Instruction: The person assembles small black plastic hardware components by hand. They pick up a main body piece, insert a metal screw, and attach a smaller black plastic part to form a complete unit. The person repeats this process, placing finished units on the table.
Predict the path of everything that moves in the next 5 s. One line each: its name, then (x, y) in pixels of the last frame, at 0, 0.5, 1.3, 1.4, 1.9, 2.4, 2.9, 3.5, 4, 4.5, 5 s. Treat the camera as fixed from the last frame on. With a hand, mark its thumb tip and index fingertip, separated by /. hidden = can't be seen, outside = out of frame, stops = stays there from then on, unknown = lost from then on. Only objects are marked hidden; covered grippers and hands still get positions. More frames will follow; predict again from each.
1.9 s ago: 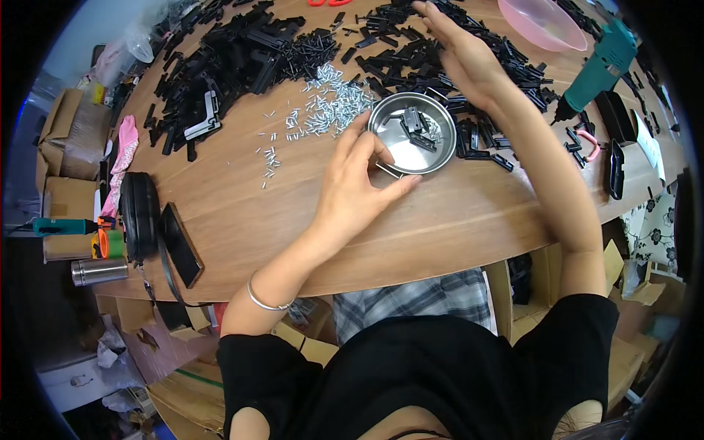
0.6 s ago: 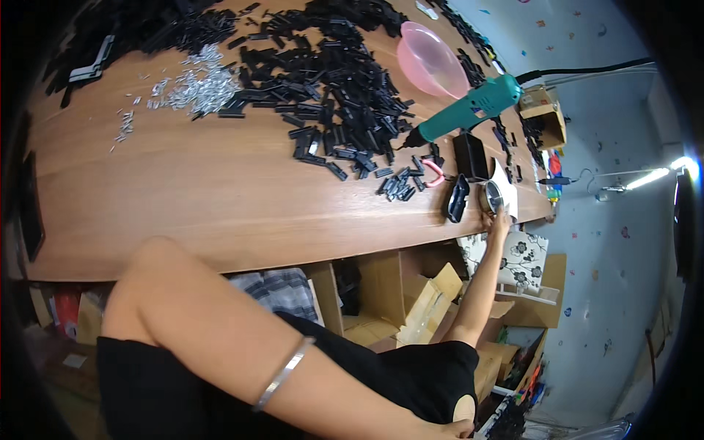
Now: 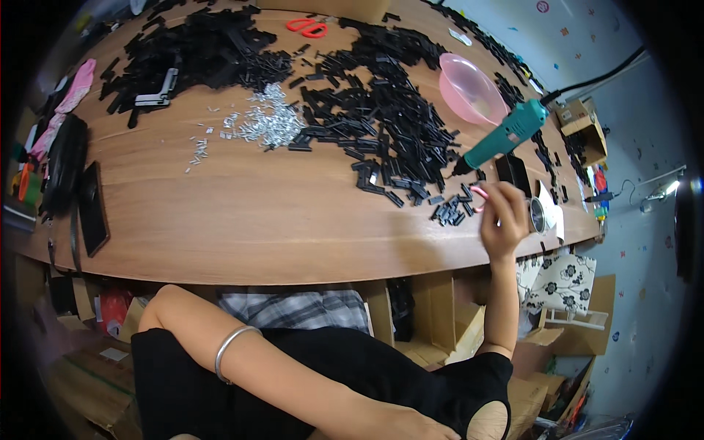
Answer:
black L-shaped corner body: (162, 96) (162, 96) (137, 84) (172, 65) (192, 175) (295, 158) (305, 174) (292, 144) (281, 168) (275, 163) (280, 156)
small black slider insert: hidden hidden hidden hidden hidden hidden (369, 144) (361, 142) (361, 147) (315, 171) (364, 123)
left hand: outside (422, 412)/(448, 409) outside/(455, 400) (322, 269)/(332, 203) (205, 186)/(222, 175) (294, 167)/(297, 157) (294, 189)/(298, 168) (286, 161)/(285, 133) (289, 185)/(293, 154) (312, 193)/(297, 146) (262, 142)/(297, 133)
right hand: (492, 196)/(488, 183) (372, 52)/(372, 38) (153, 90)/(134, 60) (179, 55)/(192, 18) (362, 161)/(354, 145) (392, 131)/(392, 126) (372, 149)/(372, 139) (359, 154)/(362, 133) (367, 145)/(366, 131) (327, 170)/(326, 159) (370, 132)/(368, 120)

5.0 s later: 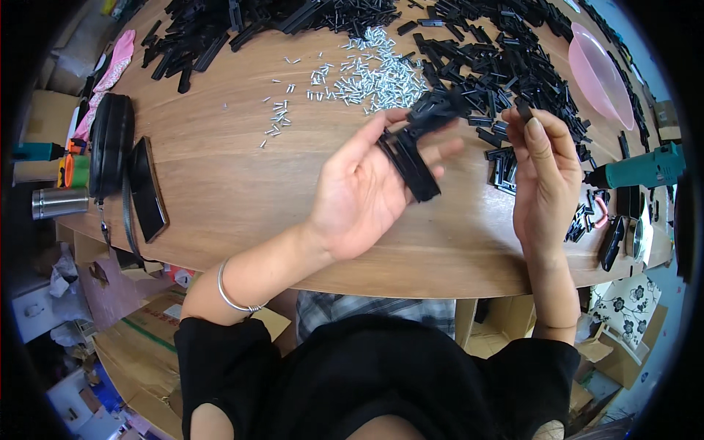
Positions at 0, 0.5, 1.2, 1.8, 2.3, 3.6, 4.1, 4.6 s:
black L-shaped corner body: (405, 137) (426, 167) (428, 199) (393, 223) (319, 233) (188, 177) stops
black L-shaped corner body: hidden hidden hidden hidden hidden (199, 69) (376, 78) (261, 56)
small black slider insert: (524, 111) (492, 134) (448, 198) (426, 194) (360, 207) hidden hidden hidden
left hand: (377, 114)/(427, 103) (418, 184)/(427, 131) (471, 227)/(442, 182) (454, 221)/(428, 193) (391, 220)/(339, 196) (190, 50)/(196, 42) (360, 84)/(377, 65) (256, 62)/(282, 37)
right hand: (533, 128)/(528, 108) (504, 146)/(504, 127) (464, 203)/(465, 192) (455, 198)/(450, 197) (383, 207)/(365, 186) (550, 107)/(548, 94) (497, 85)/(493, 75) (519, 97)/(518, 83)

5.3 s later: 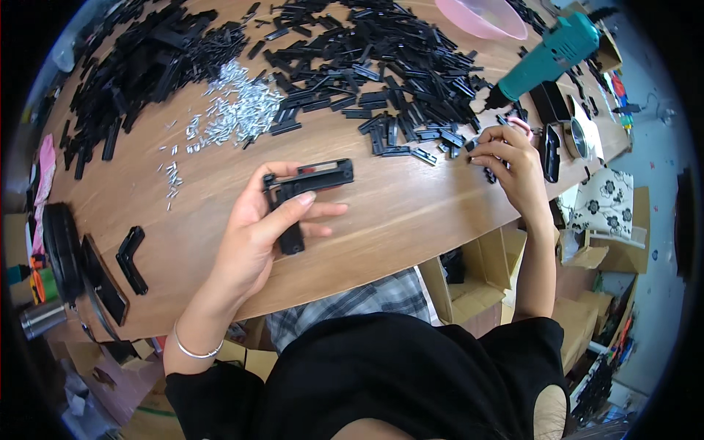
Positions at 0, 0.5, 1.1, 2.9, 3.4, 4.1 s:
black L-shaped corner body: (285, 190) (270, 172) (267, 177) (110, 227) stops
black L-shaped corner body: hidden hidden hidden hidden (154, 60) (264, 160)
small black slider insert: (472, 147) (330, 81) (293, 173) hidden hidden hidden
left hand: (309, 193)/(304, 170) (290, 166)/(287, 148) (337, 209)/(292, 149) (125, 159)/(111, 146) (162, 69)/(155, 47) (270, 157)/(288, 142)
right hand: (481, 160)/(480, 150) (341, 82)/(322, 64) (309, 169)/(304, 159) (312, 180)/(296, 167) (473, 133)/(468, 122) (499, 134)/(497, 121)

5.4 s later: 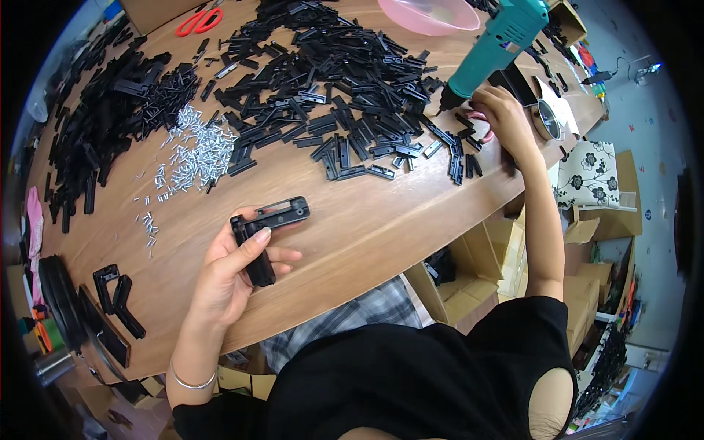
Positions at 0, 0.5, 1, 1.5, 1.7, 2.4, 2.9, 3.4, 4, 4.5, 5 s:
black L-shaped corner body: (251, 229) (239, 214) (226, 229) (223, 236) (233, 231) (104, 279) stops
black L-shaped corner body: hidden hidden hidden hidden hidden hidden hidden (133, 196) (220, 200) (238, 212) (214, 213)
small black slider insert: (473, 107) (296, 178) (239, 232) (249, 219) (250, 221) hidden hidden hidden hidden hidden hidden
small black slider insert: hidden hidden hidden hidden hidden hidden hidden hidden (464, 97) (372, 140) (227, 175)
left hand: (263, 231)/(263, 211) (274, 235)/(247, 194) (284, 255)/(228, 209) (275, 230)/(224, 210) (273, 227)/(228, 212) (90, 244)/(85, 234) (92, 157)/(96, 138) (118, 187)/(131, 193) (218, 195)/(225, 176) (250, 210)/(253, 184) (267, 227)/(227, 182)
right hand: (484, 107)/(472, 92) (314, 172)/(298, 134) (254, 224)/(247, 217) (267, 221)/(252, 191) (265, 217)/(249, 204) (262, 224)/(240, 216) (281, 220)/(257, 215) (490, 99)/(490, 92) (468, 103)/(472, 92) (391, 152)/(379, 133) (255, 187)/(245, 173)

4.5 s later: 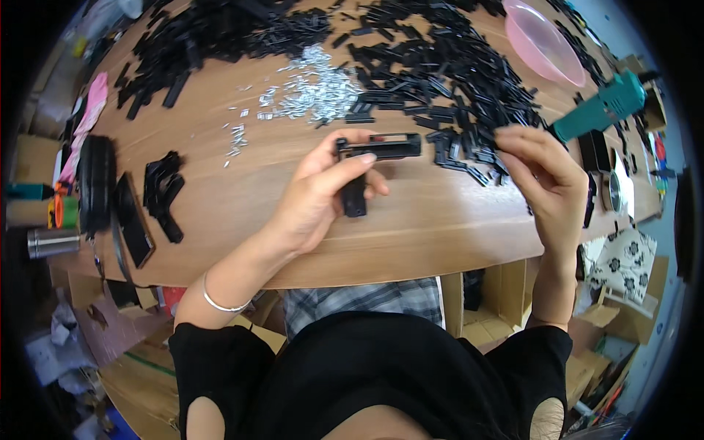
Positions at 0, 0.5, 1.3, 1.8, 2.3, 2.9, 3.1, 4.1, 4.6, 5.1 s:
black L-shaped corner body: (353, 155) (329, 145) (357, 168) (356, 174) (337, 175) (340, 181) (273, 122) hidden hidden (140, 183)
black L-shaped corner body: hidden hidden hidden hidden hidden hidden hidden (152, 84) (236, 91) (348, 156)
small black slider insert: (497, 143) (372, 114) (379, 173) (380, 175) (360, 179) (361, 177) (305, 121) hidden hidden hidden
left hand: (372, 156)/(374, 137) (389, 176)/(359, 123) (405, 190)/(365, 156) (407, 190)/(366, 157) (397, 188)/(352, 164) (388, 181)/(349, 159) (283, 116)/(264, 99) (161, 95)/(154, 80) (232, 97)/(232, 73) (356, 156)/(365, 130)
right hand: (508, 159)/(505, 139) (396, 136)/(394, 119) (407, 167)/(398, 164) (410, 169)/(402, 168) (388, 172)/(386, 165) (389, 170)/(371, 151) (397, 143)/(389, 99) (436, 195)/(429, 170) (554, 144)/(556, 146) (567, 159)/(567, 156)

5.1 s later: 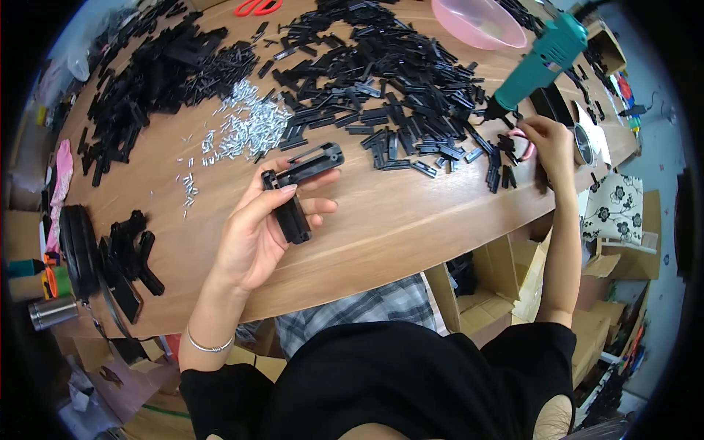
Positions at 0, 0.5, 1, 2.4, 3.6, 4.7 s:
black L-shaped corner body: (283, 185) (292, 188) (270, 191) (220, 158) (287, 256) (347, 301)
small black slider insert: (519, 119) (491, 147) (295, 192) (248, 178) (310, 268) hidden
small thin metal tool: hidden hidden hidden (284, 32) (347, 276) hidden
left hand: (289, 184)/(295, 155) (302, 192)/(308, 163) (328, 214)/(290, 170) (202, 156)/(224, 138) (259, 262)/(286, 229) (334, 321)/(333, 279)
right hand: (525, 126)/(524, 123) (501, 153)/(496, 141) (313, 181)/(305, 173) (294, 41)/(291, 34) (356, 278)/(350, 265) (361, 280)/(338, 250)

